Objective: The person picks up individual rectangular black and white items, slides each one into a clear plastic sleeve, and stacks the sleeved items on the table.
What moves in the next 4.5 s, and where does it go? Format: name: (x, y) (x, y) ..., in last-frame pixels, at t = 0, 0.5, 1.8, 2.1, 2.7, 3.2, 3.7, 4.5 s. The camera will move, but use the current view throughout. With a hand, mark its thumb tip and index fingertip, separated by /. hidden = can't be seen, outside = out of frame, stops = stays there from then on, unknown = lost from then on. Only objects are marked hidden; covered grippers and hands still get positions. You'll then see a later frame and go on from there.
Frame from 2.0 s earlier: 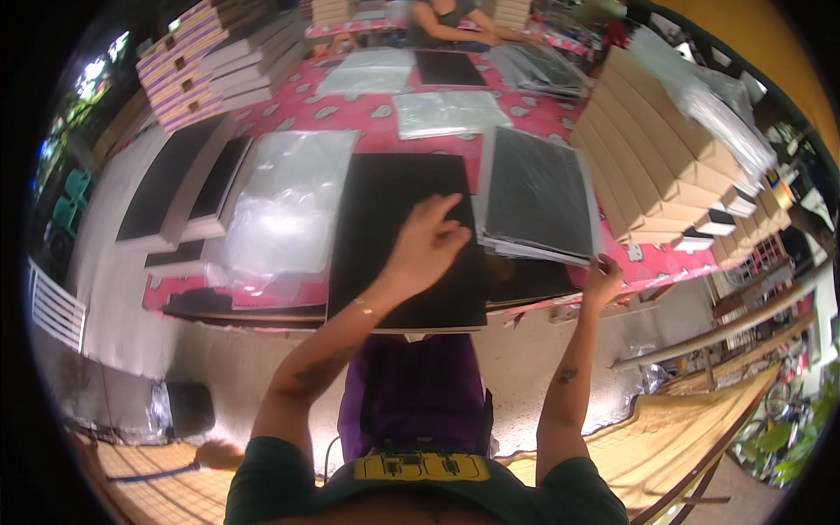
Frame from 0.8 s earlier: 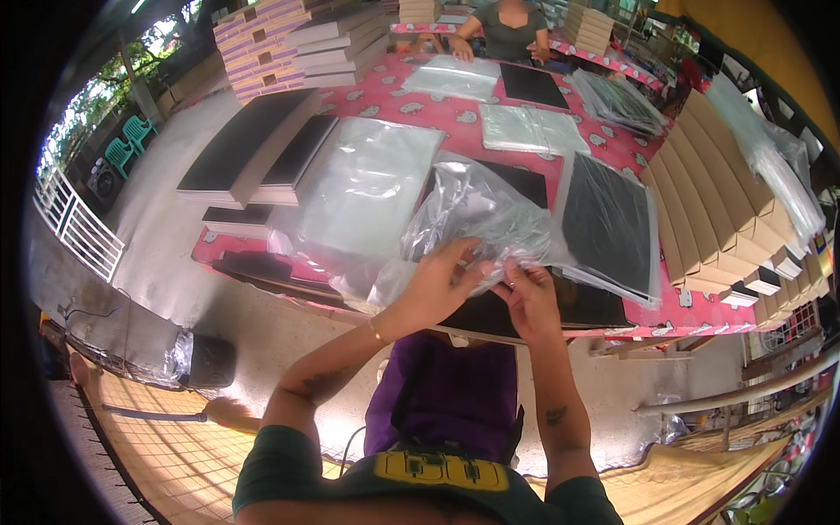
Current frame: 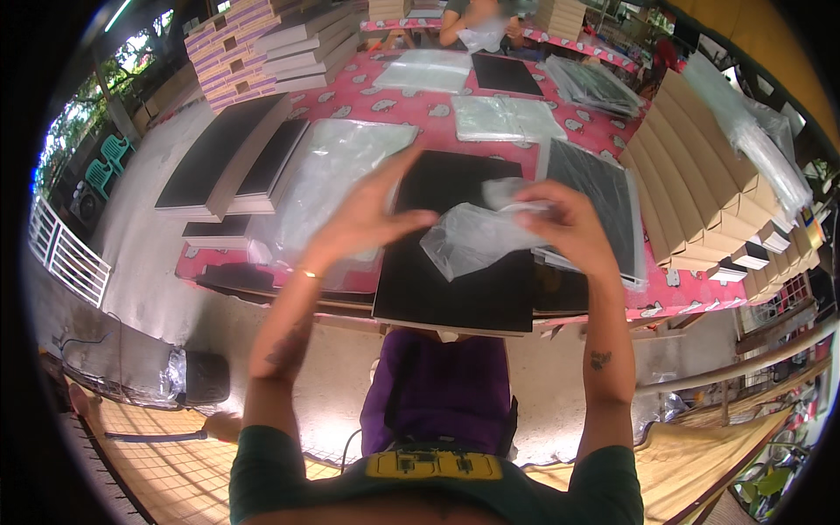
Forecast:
clear plastic sleeve: (479, 234) (452, 175) (445, 279) (448, 269) (503, 287) (449, 286) (451, 337) (457, 121)
black and white board: (458, 245) (458, 245) (458, 245) (458, 245) (458, 245) (458, 245) (455, 240) (456, 157)
left hand: (422, 224)/(420, 167) (327, 96)/(331, 105) (419, 264)/(427, 263) (383, 261)/(391, 256) (428, 304)/(431, 288) (365, 255)/(376, 260) (373, 328)/(381, 303) (269, 152)/(289, 125)
right hand: (529, 215)/(529, 198) (599, 213)/(594, 197) (481, 283)/(473, 265) (533, 278)/(529, 259) (611, 264)/(585, 263) (548, 344)/(538, 347) (531, 349)/(536, 318) (672, 167)/(651, 138)

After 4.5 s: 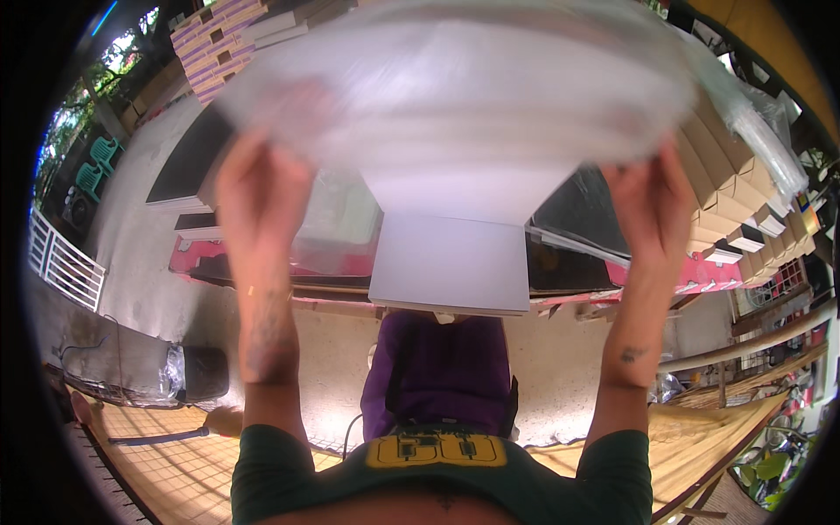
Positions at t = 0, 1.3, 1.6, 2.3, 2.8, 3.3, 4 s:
clear plastic sleeve: (459, 92) (595, 157) (591, 189) stops
black and white board: (457, 131) (595, 157) (591, 189) stops
clear plastic sleeve: (335, 217) (335, 217) (335, 217) (463, 212) (420, 212) (427, 255) (457, 266)
left hand: (263, 133)/(284, 105) (495, 231)/(499, 241) (343, 198)/(342, 184) (413, 182)/(412, 183) (462, 229)/(462, 189) (479, 261)/(471, 223) (392, 223)/(384, 206)
right hand: (673, 146)/(652, 117) (641, 222)/(640, 224) (639, 239)/(639, 248) (543, 165)/(537, 170) (508, 224)/(495, 216) (492, 241)/(490, 236) (534, 257)/(532, 247)

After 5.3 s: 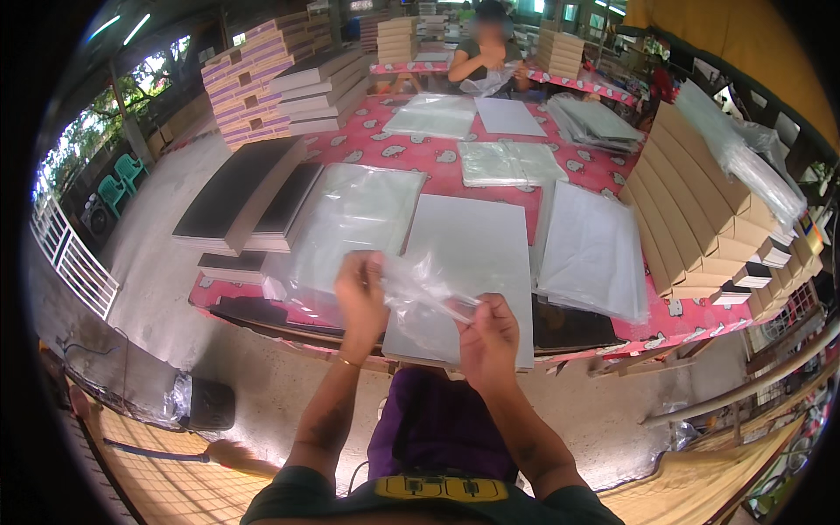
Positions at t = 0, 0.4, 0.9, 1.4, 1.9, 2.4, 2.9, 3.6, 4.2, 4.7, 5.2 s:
clear plastic sleeve: (423, 295) (448, 320) (452, 319) (517, 350) (476, 382) (455, 386) (477, 206) (480, 147) (608, 215) (592, 249) (592, 249)
black and white board: (466, 273) (466, 273) (466, 273) (466, 273) (466, 273) (464, 289) (470, 224) (480, 147) (608, 215) (592, 249) (592, 249)
clear plastic sleeve: (352, 226) (352, 226) (352, 226) (352, 226) (352, 226) (352, 226) (352, 226) (352, 226) (352, 226) (346, 237) (428, 309)
left hand: (382, 263)/(382, 264) (385, 314)/(407, 303) (381, 298)/(394, 293) (429, 327)/(438, 339) (363, 382)/(389, 364) (381, 364)/(383, 337) (328, 246)/(324, 197) (426, 187)/(430, 178) (398, 279)/(399, 275) (343, 282)/(344, 280) (426, 279)/(423, 277)
right hand: (473, 309)/(466, 290) (511, 330)/(500, 306) (555, 320)/(552, 305) (601, 339)/(579, 349) (572, 404)/(556, 401) (534, 383)/(539, 351) (640, 250)/(624, 209) (559, 243)/(553, 241) (649, 282)/(654, 274) (592, 292)/(599, 279) (508, 285)/(493, 277)

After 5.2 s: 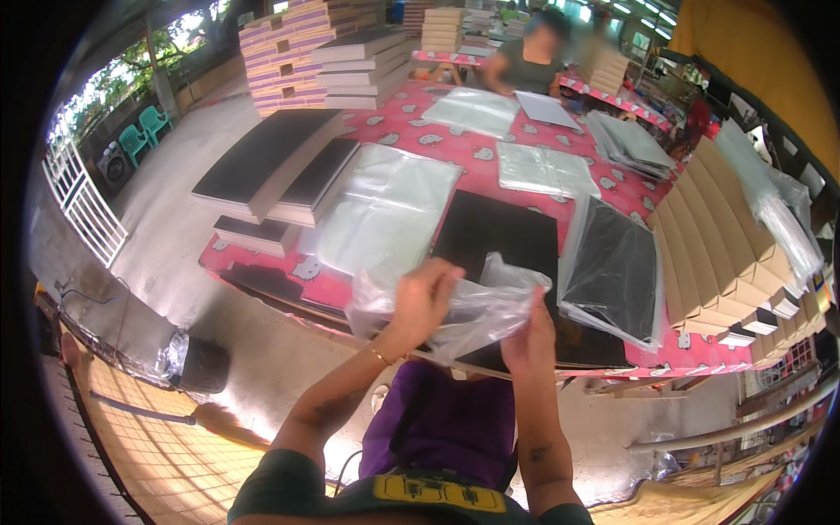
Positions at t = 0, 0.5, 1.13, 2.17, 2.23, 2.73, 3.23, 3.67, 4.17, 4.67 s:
clear plastic sleeve: (459, 308) (495, 275) (525, 308) (546, 353) (520, 365) (492, 349) (453, 368) (458, 378) (527, 170) (504, 149)
black and white board: (496, 262) (496, 262) (496, 262) (496, 262) (496, 262) (496, 262) (496, 262) (496, 293) (519, 205) (501, 148)
left hand: (459, 277)/(455, 274) (353, 213)/(360, 223) (479, 281)/(478, 284) (458, 358)/(458, 341) (452, 325)/(462, 326) (402, 341)/(409, 340) (378, 338)/(389, 325) (386, 353)/(396, 330) (385, 149)/(401, 117) (445, 229)/(447, 215)
right hand: (540, 296)/(526, 285) (634, 333)/(630, 317) (516, 305)/(519, 302) (653, 339)/(623, 322) (569, 381)/(553, 366) (590, 359)/(577, 366) (551, 393)/(547, 369) (539, 400)/(558, 369) (676, 238)/(666, 204) (561, 271)/(558, 265)

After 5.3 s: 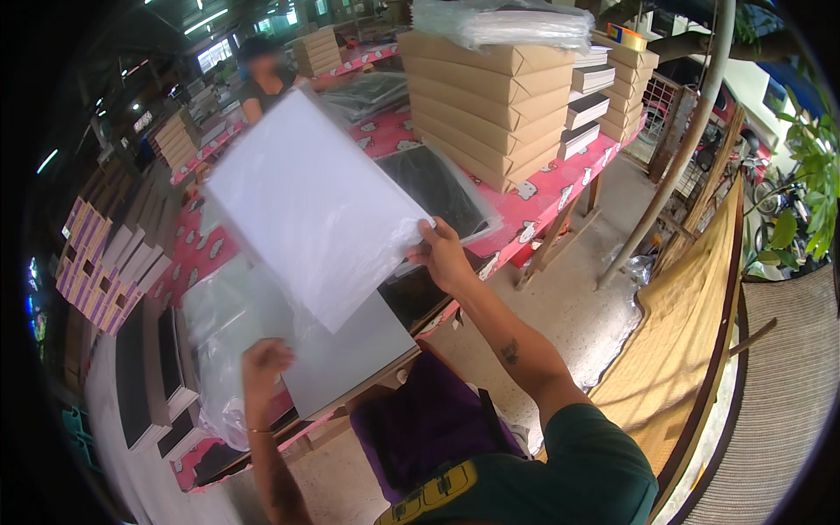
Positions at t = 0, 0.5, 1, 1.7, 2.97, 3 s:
clear plastic sleeve: (312, 210) (411, 209) stops
black and white board: (312, 210) (411, 209) stops
clear plastic sleeve: (230, 335) (228, 343) (313, 321) (311, 344) (278, 367) (280, 367)
left hand: (277, 348)/(279, 347) (197, 375)/(199, 380) (316, 329)/(308, 311) (251, 323)/(256, 331) (190, 351)/(190, 356) (192, 352)/(191, 357)
right hand: (424, 217)/(418, 224) (468, 220)/(474, 221) (324, 317)/(318, 322) (363, 259)/(371, 268) (368, 292)/(345, 300) (366, 298)/(345, 304)

